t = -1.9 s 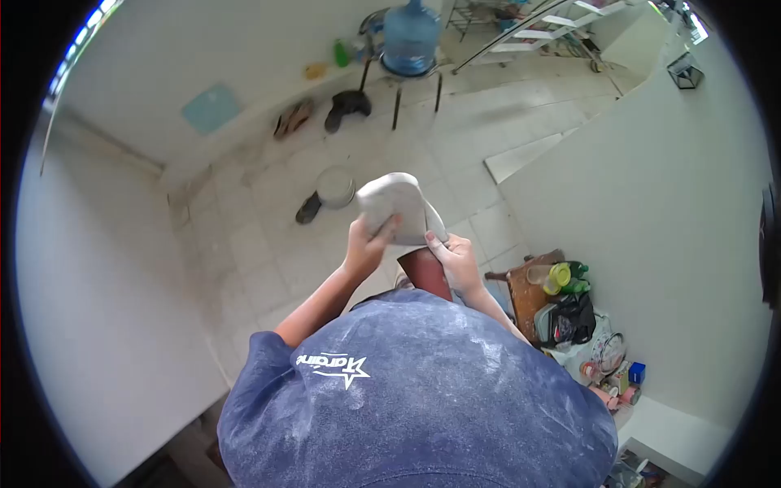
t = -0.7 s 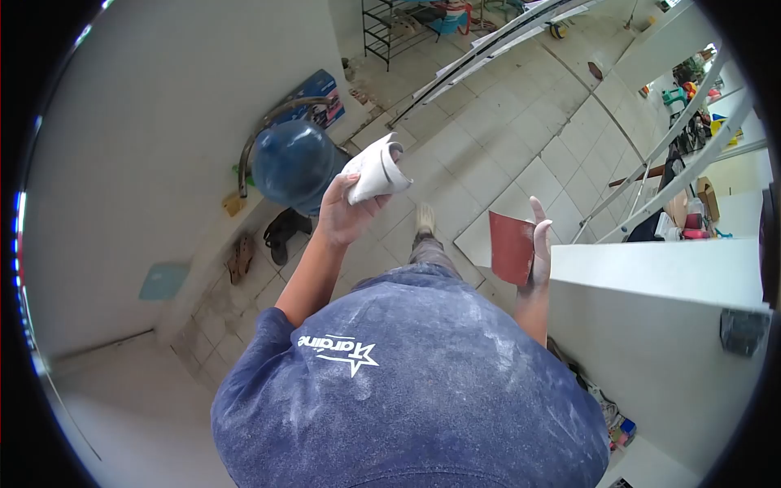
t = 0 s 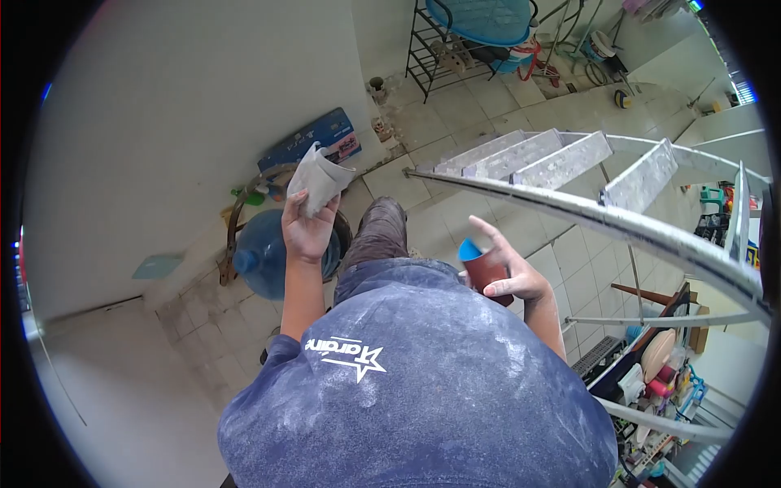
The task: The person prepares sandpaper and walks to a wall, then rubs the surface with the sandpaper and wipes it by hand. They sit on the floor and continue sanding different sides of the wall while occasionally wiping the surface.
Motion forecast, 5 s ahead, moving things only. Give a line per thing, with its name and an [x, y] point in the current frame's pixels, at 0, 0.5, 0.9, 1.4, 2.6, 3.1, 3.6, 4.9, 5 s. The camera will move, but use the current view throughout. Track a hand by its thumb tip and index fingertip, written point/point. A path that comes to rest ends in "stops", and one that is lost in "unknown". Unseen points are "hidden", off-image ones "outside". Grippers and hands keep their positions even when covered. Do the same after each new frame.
red sandpaper sheet with blue backing: [486, 271] [477, 67] [510, 78] [512, 33] [631, 65] [674, 106] [691, 127] [711, 148] [713, 154]
worn white-grey sandpaper sheet: [320, 179] [346, 27] [386, 6] outside [634, 54] [680, 98] [694, 123] [712, 134] [714, 140]
worn white-grey sandpaper sheet: [322, 179] [349, 36] [388, 17] [451, 5] [632, 57] [679, 99] [694, 124] [710, 134] [712, 140]
left hand: [300, 192]/[309, 166] [336, 31]/[341, 23] [380, 0]/[387, 3] [446, 1]/[450, 3] [632, 47]/[640, 56] [682, 91]/[687, 98] [689, 116]/[697, 124] [714, 137]/[715, 137] [716, 143]/[716, 143]
right hand: [486, 293]/[474, 218] [462, 73]/[486, 45] [529, 60]/[518, 69] [527, 19]/[497, 28] [637, 62]/[641, 69] [680, 106]/[676, 108] [697, 126]/[693, 130] [714, 148]/[711, 153] [716, 154]/[713, 160]

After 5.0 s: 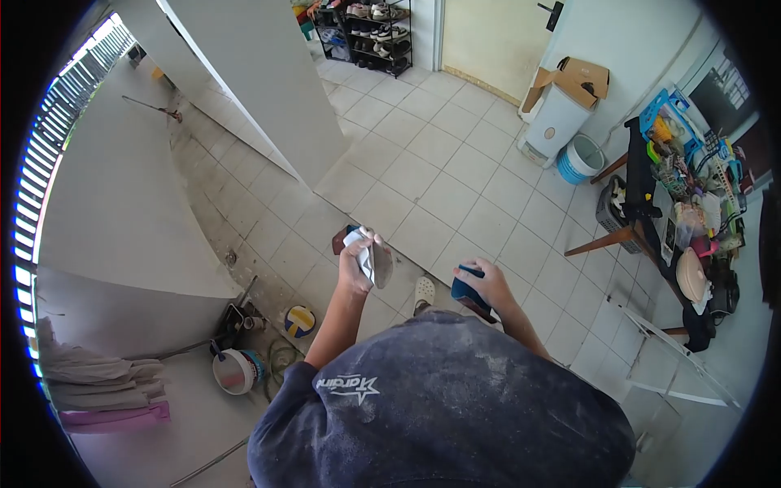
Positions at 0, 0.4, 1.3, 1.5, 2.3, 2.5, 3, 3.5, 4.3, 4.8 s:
red sandpaper sheet with blue backing: [471, 294] [488, 230] [398, 201] [398, 199] [447, 196] [454, 213] [442, 223] [415, 212] [423, 212] [422, 210]
worn white-grey sandpaper sheet: [370, 257] [387, 188] [373, 183] [374, 185] [353, 155] [363, 155] [372, 169] [353, 165] [349, 152] [341, 161]
worn white-grey sandpaper sheet: [370, 257] [377, 224] [405, 225] [410, 226] [441, 213] [430, 220] [418, 242] stops
left hand: [372, 242]/[365, 232] [388, 172]/[376, 166] [355, 146]/[397, 155] [358, 151]/[397, 171] [351, 155]/[356, 143] [360, 159]/[362, 147] [369, 172]/[371, 163] [358, 146]/[360, 158] [355, 141]/[363, 151] [341, 138]/[345, 164]
right hand: [458, 272]/[466, 266] [481, 204]/[485, 207] [382, 186]/[399, 185] [380, 185]/[401, 185] [441, 171]/[450, 179] [450, 186]/[474, 195] [432, 192]/[442, 199] [405, 189]/[413, 195] [415, 190]/[423, 197] [413, 189]/[423, 195]

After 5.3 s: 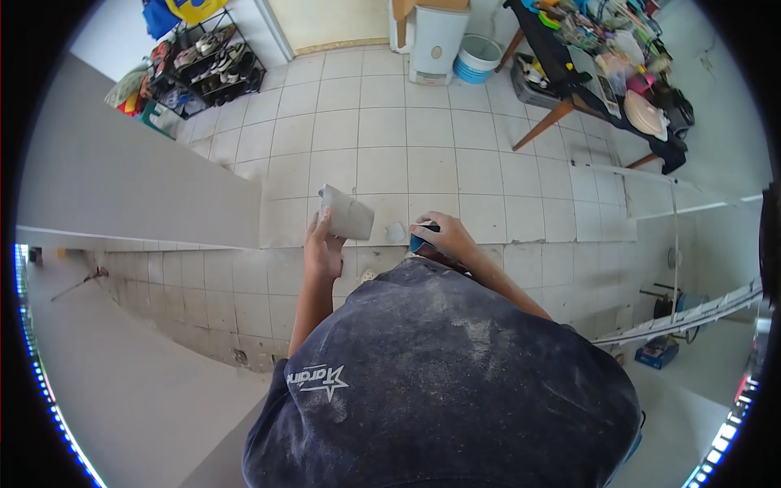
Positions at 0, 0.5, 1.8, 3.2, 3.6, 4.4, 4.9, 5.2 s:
red sandpaper sheet with blue backing: [426, 244] [482, 259] [407, 238] [387, 268] [414, 235] [397, 256] [361, 268] [360, 288]
worn white-grey sandpaper sheet: [347, 213] [439, 231] [370, 235] [352, 273] [316, 247] [357, 248] [332, 251] [328, 279]
left hand: [322, 209]/[336, 200] [434, 214]/[434, 214] [355, 238]/[348, 235] [329, 269]/[348, 251] [319, 247]/[316, 228] [349, 262]/[343, 243] [281, 233]/[311, 246] [273, 258]/[293, 261]
right hand: [413, 228]/[421, 225] [462, 221]/[444, 231] [382, 224]/[404, 212] [368, 257]/[365, 257] [394, 213]/[388, 190] [351, 258]/[346, 238] [328, 261]/[328, 252] [326, 285]/[334, 278]

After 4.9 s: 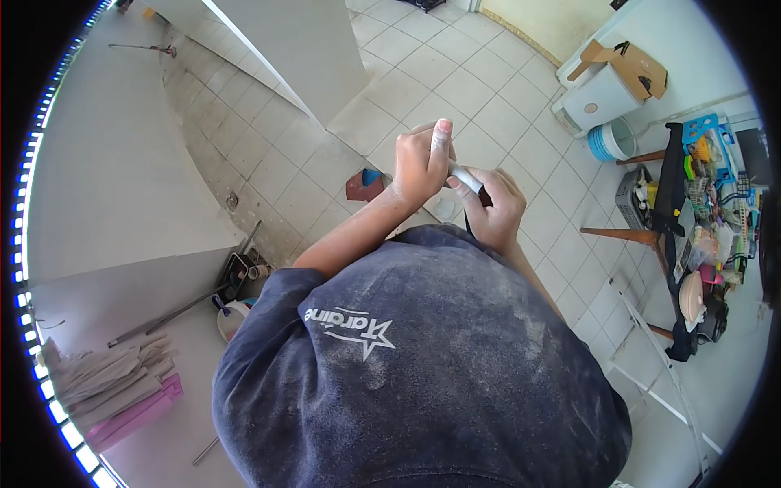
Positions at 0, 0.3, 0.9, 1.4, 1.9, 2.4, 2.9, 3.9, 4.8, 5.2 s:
red sandpaper sheet with blue backing: [480, 210] [474, 225] [487, 240] [520, 221] [494, 248] [514, 225] [510, 228] [379, 161] [181, 89] outside
worn white-grey sandpaper sheet: [463, 176] [452, 194] [453, 198] [436, 213] [445, 194] [486, 160] [483, 166] [354, 169] hidden hidden
left hand: [443, 121]/[445, 155] [448, 131]/[438, 152] [477, 148]/[472, 139] [491, 179]/[484, 185] [489, 128]/[477, 148] [454, 127]/[472, 132] [442, 150]/[435, 135] [253, 192]/[257, 192] [174, 97]/[183, 92] [165, 28]/[169, 23]
right hand: [456, 180]/[465, 174] [445, 197]/[460, 198] [448, 195]/[459, 194] [444, 220]/[455, 212] [450, 198]/[465, 199] [517, 155]/[487, 167] [499, 170]/[493, 172] [367, 135]/[369, 127] [187, 96]/[175, 78] outside

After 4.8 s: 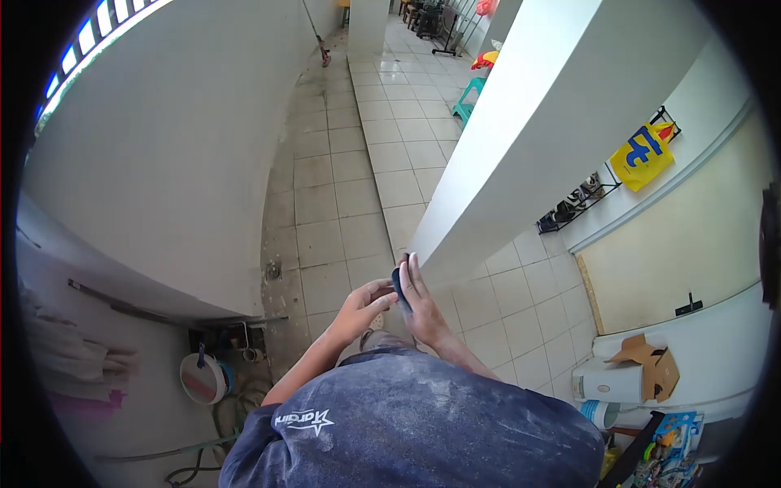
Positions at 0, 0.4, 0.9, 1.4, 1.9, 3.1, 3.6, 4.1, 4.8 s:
red sandpaper sheet with blue backing: [402, 284] [547, 200] [539, 173] [519, 152] hidden [400, 49] [401, 55] [399, 86] [368, 61]
left hand: [394, 297]/[396, 283] [439, 150]/[439, 138] [468, 88]/[492, 99] [480, 113]/[502, 121] [563, 107]/[574, 107] [547, 104]/[561, 99] [569, 111]/[585, 111] [516, 116]/[537, 115] [534, 105]/[555, 100]
right hand: [400, 297]/[406, 261] [543, 194]/[562, 187] [547, 156]/[573, 177] [537, 137]/[548, 160] [563, 137]/[571, 158] [403, 40]/[385, 40] [404, 46]/[387, 51] [402, 76]/[388, 85] [370, 51]/[351, 60]

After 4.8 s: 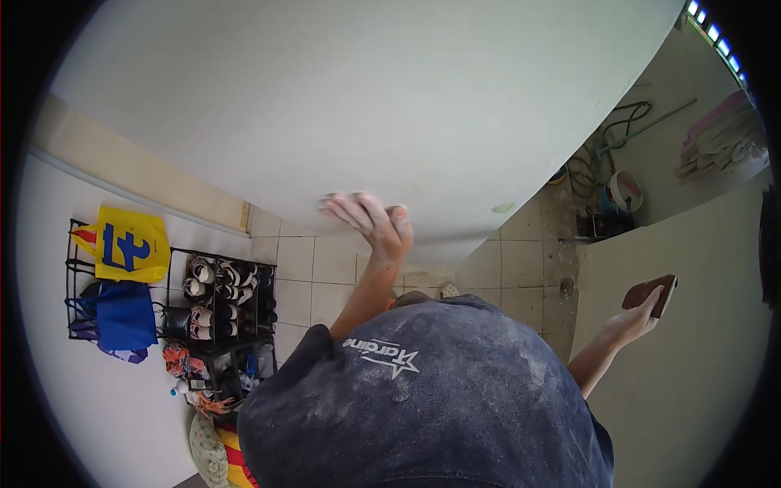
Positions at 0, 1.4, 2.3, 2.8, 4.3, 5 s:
red sandpaper sheet with blue backing: [649, 296] [666, 225] [466, 66] [392, 98] [322, 73] [330, 65]
left hand: [390, 208]/[345, 190] [333, 194]/[314, 179] [381, 231]/[347, 244] [478, 233]/[451, 259] [351, 116]/[323, 99] [353, 145]/[322, 135]
right hand: [662, 289]/[667, 282] [672, 218]/[669, 215] [468, 69]/[458, 71] [391, 99]/[383, 107] [319, 72]/[311, 83] [326, 63]/[319, 74]

